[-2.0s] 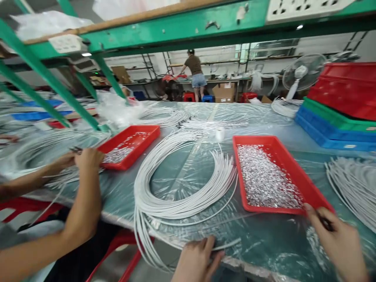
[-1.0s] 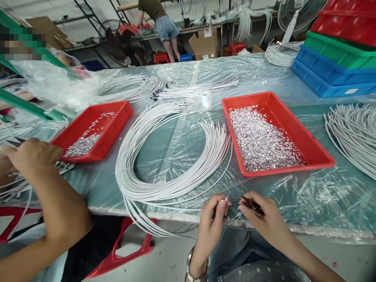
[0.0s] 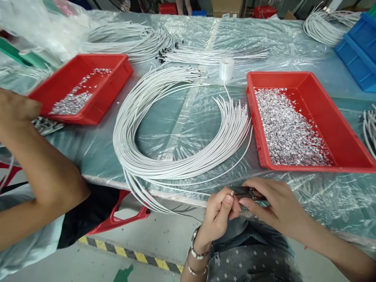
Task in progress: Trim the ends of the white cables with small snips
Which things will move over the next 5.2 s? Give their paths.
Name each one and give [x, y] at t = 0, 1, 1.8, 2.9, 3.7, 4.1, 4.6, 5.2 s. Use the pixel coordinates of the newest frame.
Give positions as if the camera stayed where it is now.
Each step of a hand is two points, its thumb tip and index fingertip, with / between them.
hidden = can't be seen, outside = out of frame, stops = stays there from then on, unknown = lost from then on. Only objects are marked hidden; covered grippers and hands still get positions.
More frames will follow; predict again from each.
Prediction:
small dark snips: [250, 193] [250, 199] [256, 206] [277, 216] [273, 198] [274, 204] [274, 201] [281, 213]
white cable: [231, 193] [233, 200] [237, 204] [256, 203] [259, 207] [257, 206] [258, 213] [252, 209]
left hand: [231, 194]/[234, 214] [233, 199]/[235, 219] [238, 203]/[241, 221] [252, 202]/[255, 210] [255, 209]/[260, 214] [255, 206]/[258, 215] [254, 211]/[257, 219] [248, 210]/[254, 224]
right hand: [241, 199]/[245, 193] [239, 204]/[244, 202] [242, 206]/[245, 207] [276, 205]/[261, 206] [259, 209]/[276, 213] [265, 205]/[266, 211] [256, 211]/[266, 217] [260, 212]/[255, 209]

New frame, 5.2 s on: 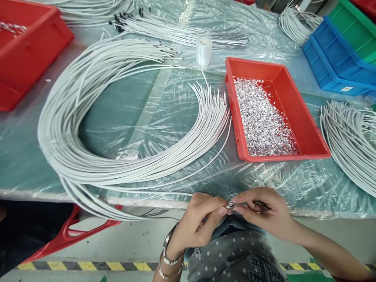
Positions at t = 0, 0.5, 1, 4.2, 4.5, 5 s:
small dark snips: [257, 205] [247, 203] [248, 215] [344, 208] [365, 225] outside
white cable: [229, 205] [220, 199] [220, 202] hidden hidden hidden
white cable: [213, 159] [213, 159] [213, 159] [247, 159] [370, 233] [358, 231]
left hand: [226, 207]/[231, 219] [218, 199]/[220, 221] [218, 202]/[221, 219] [241, 161]/[240, 169] [338, 227]/[334, 226] [334, 228]/[332, 211]
right hand: [237, 208]/[233, 205] [226, 198]/[223, 202] [228, 202]/[225, 208] [318, 194]/[313, 196] [340, 203]/[322, 207] outside/[341, 226]

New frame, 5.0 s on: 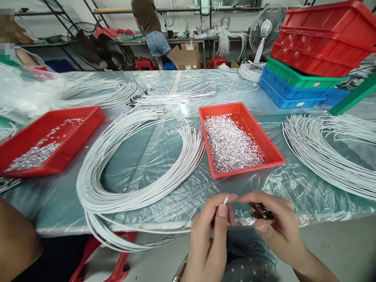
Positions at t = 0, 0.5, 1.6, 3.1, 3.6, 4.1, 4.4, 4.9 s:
small dark snips: [261, 211] [245, 210] [244, 215] [242, 214] [241, 216] [246, 217] [258, 219] [253, 231]
white cable: [225, 202] [223, 207] [229, 215] [229, 217] [231, 209] [215, 230] [230, 219] [235, 223]
left hand: [223, 205]/[237, 198] [218, 207]/[231, 216] [229, 213]/[235, 217] [222, 220]/[229, 210] [224, 224]/[230, 212] [214, 230]/[216, 213] [221, 222]/[229, 215] [228, 230]/[234, 221]
right hand: [253, 224]/[241, 207] [233, 214]/[233, 207] [236, 221]/[235, 212] [227, 225]/[224, 205] [225, 225]/[222, 202] [233, 225]/[229, 207] [237, 223]/[233, 213] [242, 227]/[238, 227]

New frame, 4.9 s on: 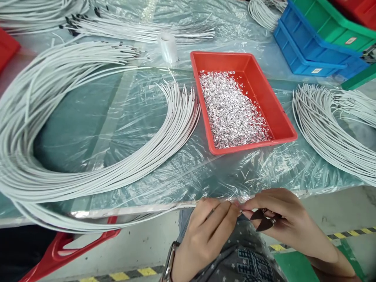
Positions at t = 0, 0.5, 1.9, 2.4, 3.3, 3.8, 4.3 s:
small dark snips: [264, 219] [251, 196] [249, 197] [243, 190] [242, 195] stops
white cable: [241, 208] [240, 217] [232, 200] [232, 200] [229, 210] stops
left hand: [232, 216]/[239, 207] [234, 219]/[239, 214] [229, 197]/[230, 210] [230, 204]/[232, 214] [228, 209]/[230, 213] [226, 211]/[228, 211] [226, 212]/[229, 209]
right hand: [247, 213]/[246, 215] [236, 221]/[250, 216] [237, 200]/[239, 204] [233, 201]/[247, 203] [226, 209]/[234, 208] [226, 204]/[237, 212] [227, 197]/[237, 209]

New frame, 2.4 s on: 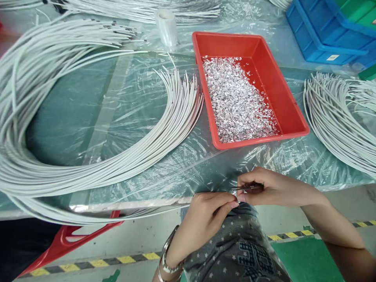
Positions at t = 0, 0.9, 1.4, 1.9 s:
small dark snips: [249, 187] [248, 193] stops
white cable: [236, 197] [234, 207] stops
left hand: [235, 201]/[236, 211] [233, 206]/[235, 210] [230, 209]/[232, 208] [230, 209]/[234, 206]
right hand: [238, 199]/[253, 201] [231, 207]/[239, 206] [231, 202]/[241, 210] [232, 195]/[242, 206]

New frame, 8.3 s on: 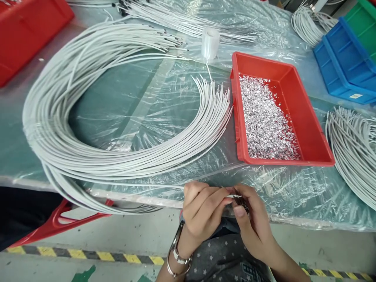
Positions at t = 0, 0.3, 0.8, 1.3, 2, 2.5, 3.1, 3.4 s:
small dark snips: [240, 202] [239, 200] [236, 200] [236, 198] [271, 208] [261, 199] [257, 190] [254, 183]
white cable: [231, 196] [231, 196] [230, 194] [233, 195] [237, 192] [237, 194] [238, 196] [238, 200]
left hand: [228, 198]/[231, 193] [227, 198]/[231, 195] [229, 196]/[229, 194] [230, 196]/[232, 195] [231, 190]/[235, 190] [233, 191]/[236, 189] [236, 194]/[236, 194] [236, 197]/[235, 198]
right hand: [232, 207]/[229, 190] [232, 205]/[228, 192] [234, 203]/[225, 198] [234, 202]/[226, 197] [245, 197]/[242, 192] [248, 198]/[244, 198] [241, 193]/[258, 201] [239, 198]/[250, 204]

